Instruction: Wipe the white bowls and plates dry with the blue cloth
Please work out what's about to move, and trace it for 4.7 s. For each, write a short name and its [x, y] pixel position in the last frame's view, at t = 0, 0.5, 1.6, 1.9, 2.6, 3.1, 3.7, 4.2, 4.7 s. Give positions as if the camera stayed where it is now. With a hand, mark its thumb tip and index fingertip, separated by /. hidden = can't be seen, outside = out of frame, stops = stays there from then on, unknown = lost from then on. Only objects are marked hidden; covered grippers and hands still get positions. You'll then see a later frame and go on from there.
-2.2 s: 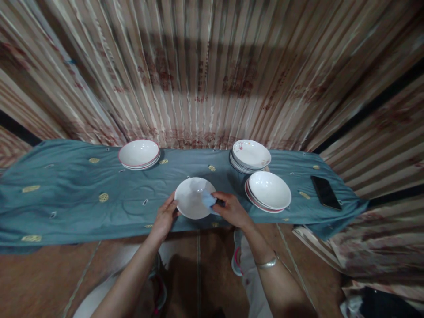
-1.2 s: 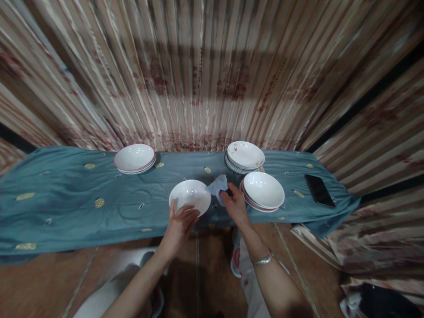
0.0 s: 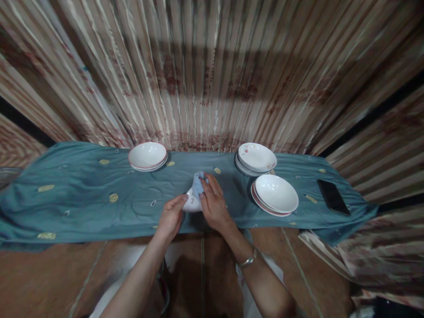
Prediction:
light blue cloth: [198, 184] [206, 180] [193, 187] [196, 185] [205, 182] [201, 183] [203, 182] [209, 181] [212, 181]
left hand: [191, 196]/[192, 197] [186, 196]/[188, 198] [183, 196]/[184, 199] [184, 195]/[184, 199] [186, 195]/[186, 199] [190, 197]/[190, 192] [188, 198]/[188, 198] [185, 197]/[183, 197] [184, 196]/[182, 195]
right hand: [202, 195]/[199, 179] [208, 188]/[206, 174] [197, 198]/[193, 181] [201, 196]/[198, 179] [209, 192]/[206, 177] [206, 194]/[203, 179] [207, 193]/[204, 178] [212, 190]/[211, 177] [214, 188]/[211, 178]

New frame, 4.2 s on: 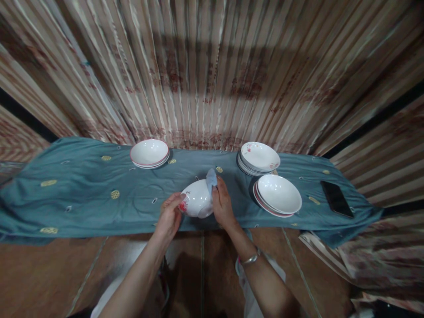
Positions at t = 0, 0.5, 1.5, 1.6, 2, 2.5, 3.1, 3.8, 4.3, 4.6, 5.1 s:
white bowl with red flowers: [197, 199] [197, 197] [193, 200] [193, 199] [193, 200] [196, 195] [191, 192] [184, 192] [183, 190] [185, 190] [189, 187]
light blue cloth: [211, 179] [214, 179] [207, 182] [208, 181] [205, 183] [213, 178] [211, 187] [200, 197] [192, 202] [185, 199] [183, 197]
left hand: [187, 195]/[185, 195] [186, 194]/[184, 193] [185, 191]/[185, 191] [184, 191]/[184, 193] [183, 194]/[183, 197] [182, 192]/[182, 192] [175, 192]/[180, 184] [172, 190]/[177, 182] [170, 189]/[176, 182] [173, 190]/[180, 183] [177, 191]/[179, 189]
right hand: [214, 189]/[213, 176] [216, 187]/[213, 177] [210, 190]/[208, 178] [211, 190]/[209, 178] [208, 192]/[206, 177] [216, 186]/[213, 176] [211, 191]/[208, 183] [196, 205]/[201, 192] [189, 218]/[192, 200] [189, 216]/[182, 201] [187, 211]/[178, 198]

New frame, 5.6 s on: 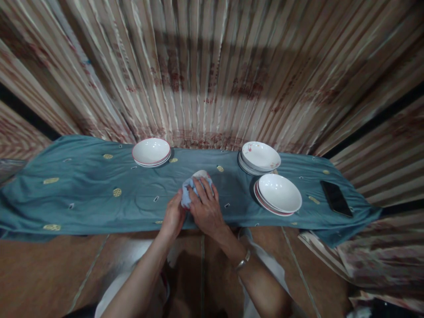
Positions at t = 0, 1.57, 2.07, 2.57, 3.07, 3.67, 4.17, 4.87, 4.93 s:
white bowl with red flowers: [199, 185] [199, 193] [198, 192] [195, 191] [194, 194] [191, 194] [190, 193] [193, 193] [194, 194]
light blue cloth: [189, 190] [213, 178] [214, 181] [214, 184] [213, 187] [209, 193] [204, 199] [189, 200] [188, 200]
left hand: [185, 189]/[189, 188] [189, 192]/[192, 196] [186, 190]/[189, 193] [181, 188]/[187, 186] [180, 191]/[186, 185] stops
right hand: [191, 202]/[185, 187] [214, 182]/[212, 173] [216, 181]/[212, 175] unknown

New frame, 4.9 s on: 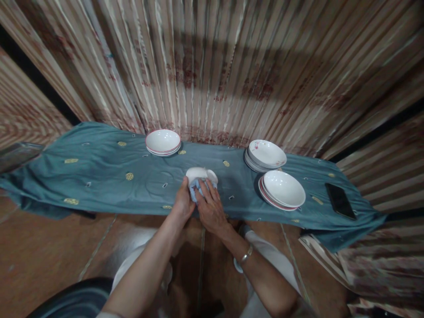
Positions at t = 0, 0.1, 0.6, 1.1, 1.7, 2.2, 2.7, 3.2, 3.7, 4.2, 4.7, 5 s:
white bowl with red flowers: [201, 181] [201, 181] [207, 180] [207, 187] [210, 187] [209, 186] [205, 187] [202, 187] [201, 187] [204, 185] [208, 186] [208, 187]
light blue cloth: [197, 186] [196, 186] [199, 183] [206, 179] [224, 174] [224, 180] [225, 185] [220, 191] [214, 198] [221, 188] [223, 183] [225, 188]
left hand: [187, 178]/[197, 174] [187, 177]/[197, 175] [191, 177]/[203, 177] [200, 179]/[207, 187] [200, 179]/[202, 193] [195, 176]/[202, 187] [189, 179]/[199, 175] [186, 179]/[195, 174] [185, 180]/[195, 174] [190, 177]/[198, 174] [196, 175]/[206, 176] [195, 175]/[204, 178]
right hand: [200, 201]/[193, 189] [200, 201]/[192, 189] [199, 196]/[195, 184] [208, 188]/[205, 173] [226, 179]/[222, 169] unknown

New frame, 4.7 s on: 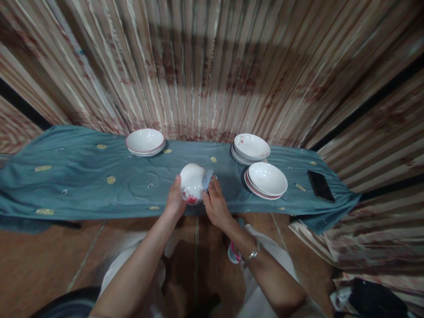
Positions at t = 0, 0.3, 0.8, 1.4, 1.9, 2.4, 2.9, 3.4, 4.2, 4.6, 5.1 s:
white bowl with red flowers: [193, 184] [193, 184] [196, 183] [198, 183] [202, 183] [198, 182] [204, 182] [211, 184] [209, 180] [208, 178] [208, 176]
light blue cloth: [207, 179] [209, 184] [207, 189] [207, 181] [216, 191] [208, 203] [224, 186] [231, 191] [228, 196] [225, 193] [226, 172]
left hand: [180, 173]/[190, 173] [179, 174]/[189, 175] [182, 171]/[190, 175] [189, 174]/[195, 182] [194, 173]/[198, 185] [184, 172]/[192, 178] [208, 184]/[204, 182] [221, 198]/[224, 196] [215, 197]/[220, 194] [211, 192]/[190, 170] [210, 191]/[196, 173]
right hand: [204, 192]/[205, 177] [205, 198]/[201, 184] [215, 195]/[205, 188] [206, 189]/[208, 175] [217, 183]/[216, 187] [211, 193]/[210, 199] [228, 179]/[224, 181] [230, 176]/[228, 183] [228, 182]/[231, 191] [225, 180]/[228, 188] [225, 175]/[226, 172]

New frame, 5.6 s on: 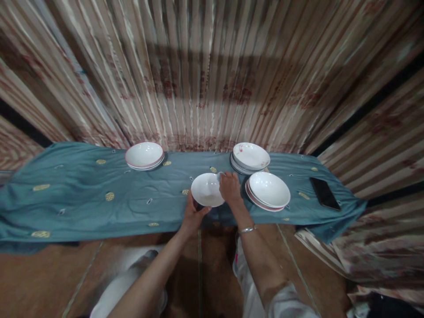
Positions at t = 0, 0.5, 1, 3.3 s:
white bowl with red flowers: [208, 190] [210, 190] [210, 189] [274, 184]
light blue cloth: [220, 177] [198, 176] [192, 198] hidden
left hand: [210, 206]/[195, 186] [209, 207]/[195, 187] [208, 206]/[195, 189] [271, 198]/[259, 174]
right hand: [222, 178]/[219, 179] [200, 177]/[197, 181] [197, 199]/[193, 206] unknown

